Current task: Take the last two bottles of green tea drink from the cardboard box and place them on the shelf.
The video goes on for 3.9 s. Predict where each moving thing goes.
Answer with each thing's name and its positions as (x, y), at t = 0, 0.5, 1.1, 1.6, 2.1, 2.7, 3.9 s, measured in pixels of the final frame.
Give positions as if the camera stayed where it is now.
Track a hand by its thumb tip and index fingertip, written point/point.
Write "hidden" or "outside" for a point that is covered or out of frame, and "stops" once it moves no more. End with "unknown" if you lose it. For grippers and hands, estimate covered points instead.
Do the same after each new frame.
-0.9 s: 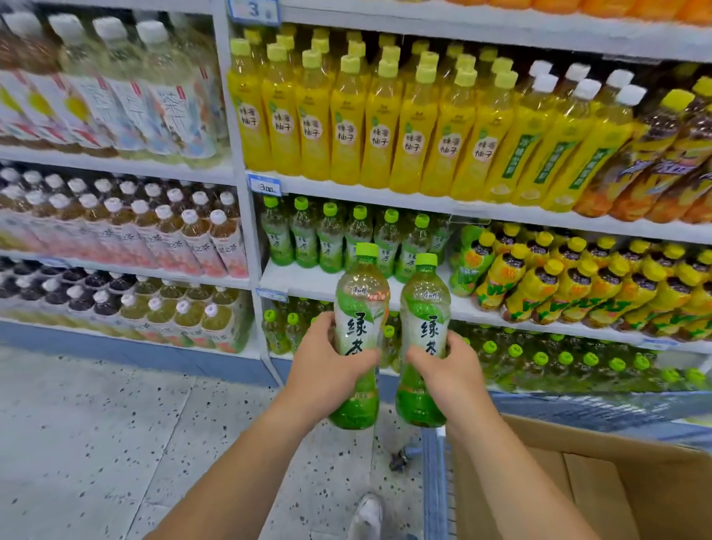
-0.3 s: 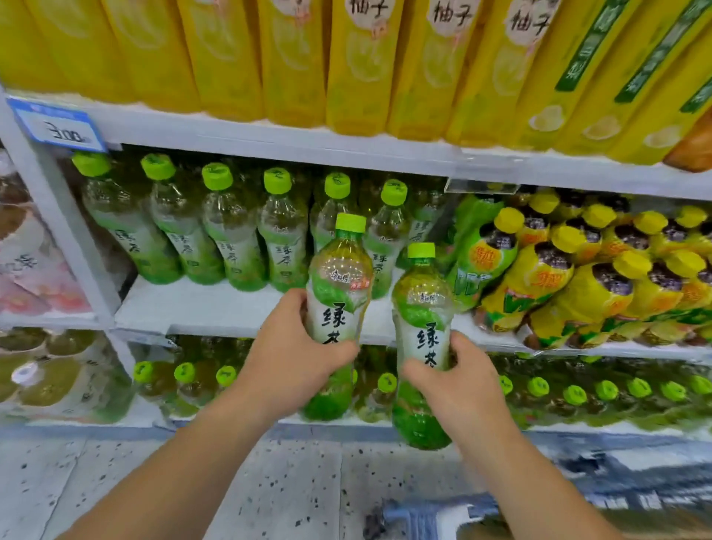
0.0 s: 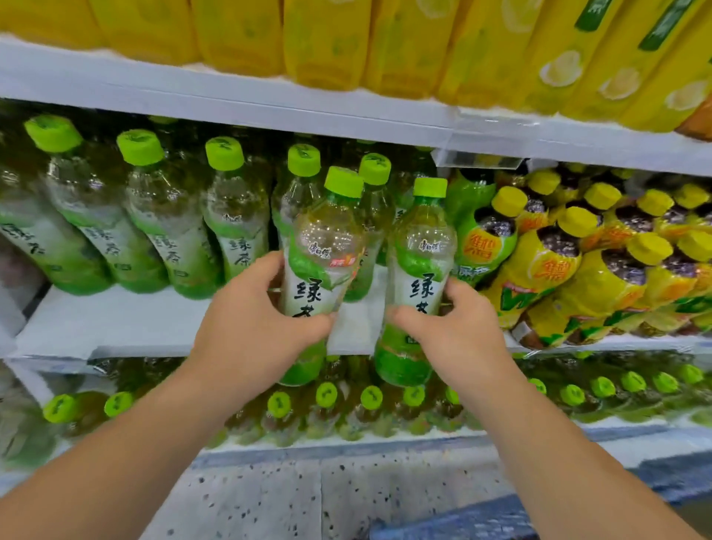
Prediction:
green tea bottle with green cap: (315, 281) (309, 264) (301, 267) (302, 264) (313, 268) (65, 258) (17, 260)
green tea bottle with green cap: (416, 285) (417, 265) (417, 248) (417, 232) (424, 234) hidden hidden
left hand: (337, 315)/(320, 275) (336, 303)/(322, 262) (329, 320)/(302, 295) (321, 327)/(298, 298) (321, 329)/(307, 298) (93, 329)/(55, 274) (19, 317)/(1, 288)
right hand: (391, 308)/(406, 288) (384, 294)/(408, 271) (387, 298)/(400, 296) (393, 280)/(403, 287) (386, 309)/(388, 287) (42, 312)/(43, 269) (19, 304)/(57, 274)

